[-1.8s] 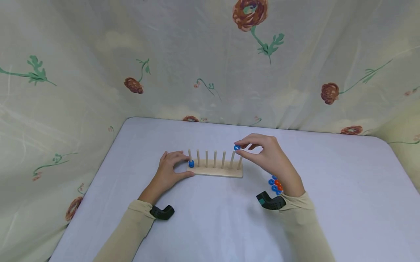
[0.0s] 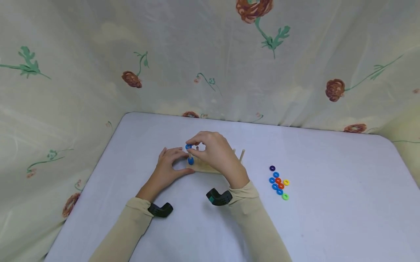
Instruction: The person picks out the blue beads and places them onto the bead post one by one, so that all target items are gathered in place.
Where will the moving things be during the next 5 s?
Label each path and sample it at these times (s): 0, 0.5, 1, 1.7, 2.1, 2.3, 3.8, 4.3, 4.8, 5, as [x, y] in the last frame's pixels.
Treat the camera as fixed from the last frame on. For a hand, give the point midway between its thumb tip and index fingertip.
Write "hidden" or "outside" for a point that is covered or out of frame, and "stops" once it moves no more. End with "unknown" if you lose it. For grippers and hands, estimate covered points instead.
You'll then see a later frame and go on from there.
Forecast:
blue ring bead: [188, 147] [191, 158] stops
right hand: [193, 147] [193, 145] [193, 146] [205, 143] [225, 146] [238, 150] [275, 171] [274, 172] [275, 167] [274, 167]

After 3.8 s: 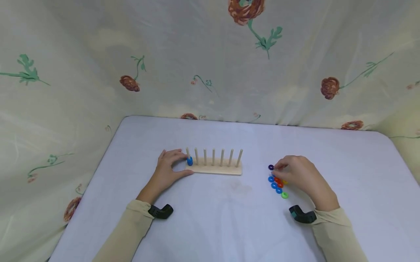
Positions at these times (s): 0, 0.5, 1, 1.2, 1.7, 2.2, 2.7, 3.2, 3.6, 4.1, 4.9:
blue ring bead: hidden [275, 173] [274, 166] [274, 166] [273, 166] [270, 164] [262, 157] [243, 148] [213, 144] [190, 147] [188, 148]
right hand: [273, 170] [273, 171] [273, 166] [272, 166] [272, 166] [269, 163] [262, 157] [244, 148] [216, 145] [195, 147] [192, 147]

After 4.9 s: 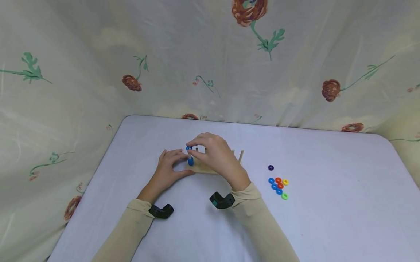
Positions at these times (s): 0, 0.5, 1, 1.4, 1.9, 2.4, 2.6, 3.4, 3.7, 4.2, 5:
blue ring bead: [189, 148] [188, 147] [190, 158] stops
right hand: [193, 147] [193, 147] [193, 147] [194, 146] [204, 141] [228, 143] [241, 146] [272, 174] [280, 185] stops

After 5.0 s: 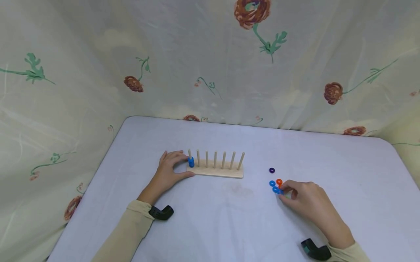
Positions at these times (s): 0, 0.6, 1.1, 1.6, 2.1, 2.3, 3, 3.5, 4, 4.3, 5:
blue ring bead: [281, 191] [282, 187] [280, 173] [255, 159] [223, 153] [215, 151] [190, 150] [188, 149] [191, 158] stops
right hand: [280, 190] [282, 184] [280, 172] [256, 159] [227, 154] [218, 151] [196, 148] [193, 148] [193, 146] [193, 147] [198, 144]

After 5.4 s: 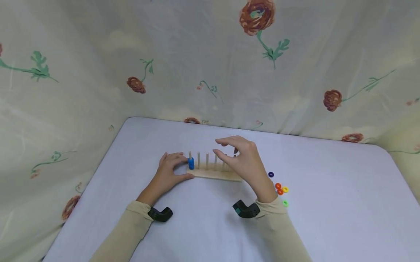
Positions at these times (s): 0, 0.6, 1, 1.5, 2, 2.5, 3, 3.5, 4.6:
blue ring bead: [274, 193] [274, 193] [274, 193] [274, 193] [274, 193] [273, 190] [269, 185] [255, 174] [201, 153]
right hand: [219, 146] [255, 161] [268, 179] [276, 191] [274, 191] [273, 188] [270, 183] [256, 173] [206, 153]

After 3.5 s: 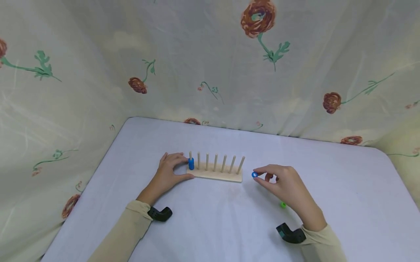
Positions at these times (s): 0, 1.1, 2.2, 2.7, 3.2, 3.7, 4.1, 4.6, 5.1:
blue ring bead: [255, 175] [201, 153] [190, 154] [191, 159] stops
right hand: [256, 174] [206, 153] [195, 151] [195, 150] [197, 149] [212, 144] [235, 147] [258, 162] [269, 180]

